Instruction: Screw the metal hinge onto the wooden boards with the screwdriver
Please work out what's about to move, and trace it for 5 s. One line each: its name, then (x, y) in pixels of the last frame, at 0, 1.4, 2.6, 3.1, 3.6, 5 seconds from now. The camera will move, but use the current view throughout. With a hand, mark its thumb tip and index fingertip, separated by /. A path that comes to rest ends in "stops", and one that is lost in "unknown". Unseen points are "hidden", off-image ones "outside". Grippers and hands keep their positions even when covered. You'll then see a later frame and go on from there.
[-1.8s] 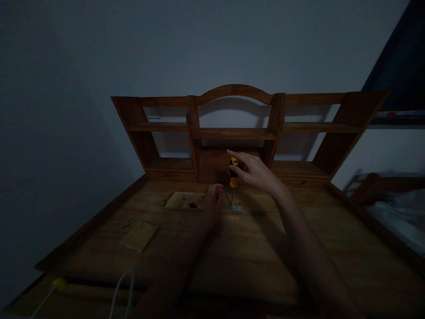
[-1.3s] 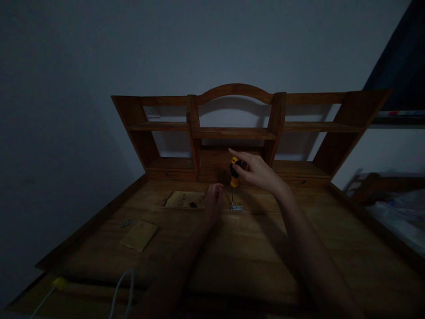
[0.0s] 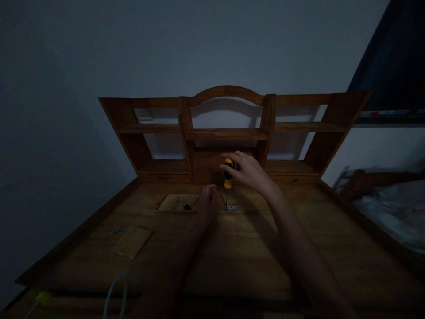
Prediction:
right hand: (223, 168)/(222, 155) (222, 170)/(223, 156) (222, 166)/(227, 163) (225, 170)/(223, 159) (225, 167)/(228, 163) (226, 171)/(222, 158)

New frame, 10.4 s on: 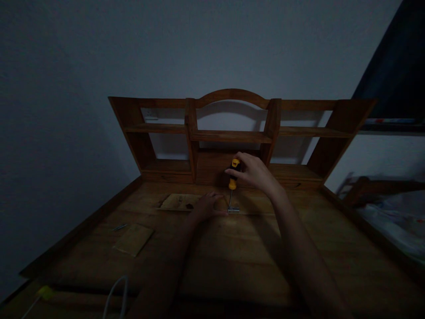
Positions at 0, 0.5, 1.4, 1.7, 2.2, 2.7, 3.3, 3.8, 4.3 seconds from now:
right hand: (228, 171)/(234, 164) (229, 170)/(229, 161) (233, 170)/(225, 155) (226, 170)/(232, 161) (227, 171)/(227, 160) (231, 171)/(226, 157) (233, 173)/(226, 156) (228, 173)/(231, 161) (228, 170)/(234, 160)

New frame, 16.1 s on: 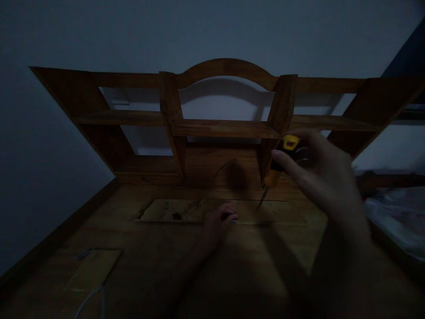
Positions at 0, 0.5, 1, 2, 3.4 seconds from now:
yellow and black screwdriver: (275, 172) (244, 182) (249, 182) (243, 186) (240, 190)
right hand: (276, 154)/(288, 139) (241, 167)/(247, 154) (248, 165)/(252, 153) (235, 170)/(248, 158) (234, 172)/(233, 159)

